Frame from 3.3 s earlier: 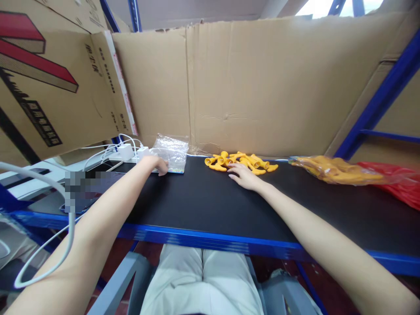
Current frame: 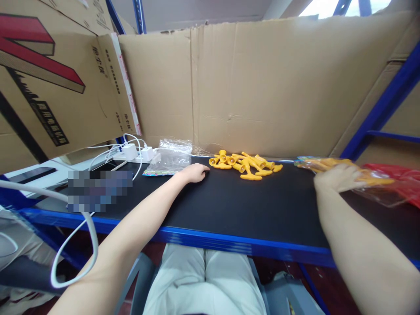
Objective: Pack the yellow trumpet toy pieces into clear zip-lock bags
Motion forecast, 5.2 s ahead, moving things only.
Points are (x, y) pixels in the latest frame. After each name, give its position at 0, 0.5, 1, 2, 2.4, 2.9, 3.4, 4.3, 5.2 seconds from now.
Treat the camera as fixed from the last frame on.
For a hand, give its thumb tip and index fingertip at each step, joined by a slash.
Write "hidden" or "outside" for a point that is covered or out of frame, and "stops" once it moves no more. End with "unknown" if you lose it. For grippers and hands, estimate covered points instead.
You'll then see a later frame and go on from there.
clear bag with colorful header: hidden hidden (330, 172) (252, 140) (226, 165) (239, 160) (233, 164) (236, 158) (239, 154)
left hand: (205, 173)/(210, 171) (205, 173)/(210, 171) (204, 173)/(211, 171) (213, 170)/(215, 154) (218, 165)/(211, 142) (223, 168)/(228, 153) (220, 159)/(216, 165) (217, 158)/(209, 144) (224, 140)/(226, 145)

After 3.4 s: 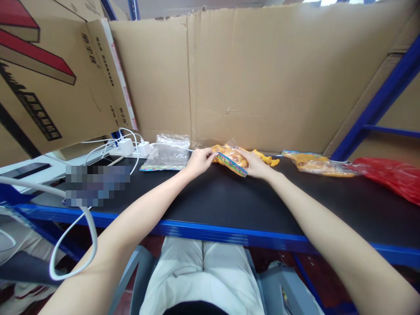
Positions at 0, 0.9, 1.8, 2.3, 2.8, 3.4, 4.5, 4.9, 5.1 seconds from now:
clear bag with colorful header: (231, 158) (233, 152) (236, 148) (235, 138) (226, 129) (237, 98) (221, 148) (216, 155) (213, 159)
left hand: (217, 153)/(214, 160) (215, 152)/(207, 138) (222, 135)/(224, 140) (217, 120)/(218, 123) (224, 139)/(215, 140) (223, 147)/(218, 148) (200, 140)/(201, 145) (198, 138)/(199, 143) (191, 138)/(193, 142)
right hand: (237, 167)/(233, 149) (249, 146)/(244, 141) (250, 142)/(248, 141) (245, 115)/(245, 119) (235, 104)/(234, 107) (258, 64)/(250, 69) (235, 149)/(233, 155) (234, 152)/(231, 159) (234, 152)/(231, 160)

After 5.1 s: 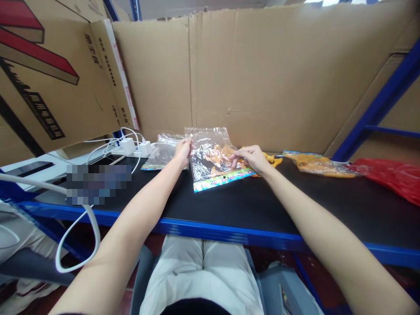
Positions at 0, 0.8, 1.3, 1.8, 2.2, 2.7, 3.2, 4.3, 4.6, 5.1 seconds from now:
clear bag with colorful header: (214, 159) (232, 140) (212, 112) (174, 144) (171, 152) (170, 152) (170, 149) (167, 150) stops
left hand: (192, 138)/(194, 142) (223, 156)/(240, 141) (203, 136)/(224, 121) (168, 160)/(178, 156) (165, 170)/(174, 165) (174, 173)/(191, 167) (180, 171)/(185, 169) (188, 159)/(186, 155) (188, 156)/(185, 152) (189, 157)/(188, 151)
right hand: (234, 152)/(232, 160) (249, 139)/(240, 145) (245, 143)/(238, 137) (226, 171)/(224, 161) (226, 171)/(225, 162) (228, 168)/(226, 162) (230, 167)/(228, 161) (231, 168)/(229, 161) (231, 168)/(229, 161) (254, 145)/(252, 143)

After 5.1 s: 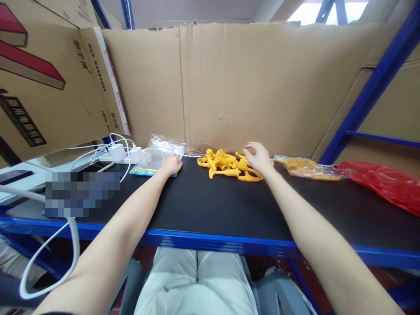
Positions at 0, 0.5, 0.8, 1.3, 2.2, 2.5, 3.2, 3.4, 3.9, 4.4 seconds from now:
clear bag with colorful header: (307, 168) (307, 168) (307, 171) (309, 173) (301, 170) (276, 154) (226, 152) (223, 153) (222, 158) (230, 159)
left hand: (182, 162)/(180, 156) (184, 161)/(183, 164) (185, 159)/(183, 163) (185, 160)/(183, 164) (186, 162)/(186, 166) (187, 162)/(187, 166) (195, 162)/(200, 152) (199, 164)/(202, 146) (201, 158)/(206, 155) (206, 153)/(209, 153)
right hand: (245, 150)/(243, 149) (278, 170)/(288, 163) (286, 172)/(292, 163) (288, 170)/(300, 163) (286, 166)/(296, 160) (279, 152)/(284, 147) (241, 159)/(236, 152) (239, 161)/(235, 152) (242, 159)/(236, 152) (238, 165)/(233, 157)

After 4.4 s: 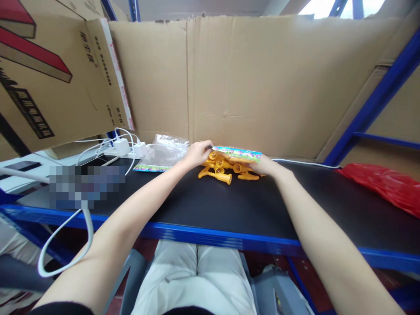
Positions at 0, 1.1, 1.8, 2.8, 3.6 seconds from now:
clear bag with colorful header: (235, 157) (243, 148) (245, 137) (216, 126) (218, 144)
left hand: (211, 150)/(213, 150) (224, 134)/(227, 142) (223, 118)/(224, 118) (202, 133)/(201, 138) (197, 137)/(198, 146)
right hand: (242, 163)/(237, 155) (258, 136)/(254, 140) (271, 127)/(262, 118) (245, 138)/(238, 145) (240, 142)/(240, 146)

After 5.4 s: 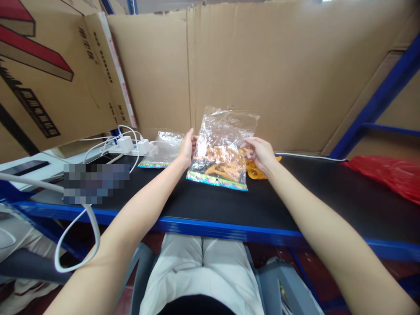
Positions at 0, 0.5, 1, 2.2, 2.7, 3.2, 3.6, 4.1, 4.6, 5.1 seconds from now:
clear bag with colorful header: (223, 149) (239, 125) (244, 124) (198, 112) (170, 150) (169, 150) (168, 150) (165, 147) stops
left hand: (192, 127)/(201, 138) (222, 148)/(222, 154) (221, 155)/(219, 148) (188, 137)/(200, 124) (169, 167)/(170, 165) (184, 166)/(177, 166) (190, 170)/(193, 159) (184, 166)/(186, 163) (191, 168)/(190, 163) (190, 162)/(187, 160)
right hand: (245, 139)/(247, 142) (257, 138)/(259, 139) (267, 136)/(265, 136) (265, 132)/(261, 135) (238, 154)/(236, 158) (238, 155)/(237, 162) (238, 155)/(236, 161) (238, 155)/(236, 160) (238, 155)/(236, 161) (238, 162)/(233, 151)

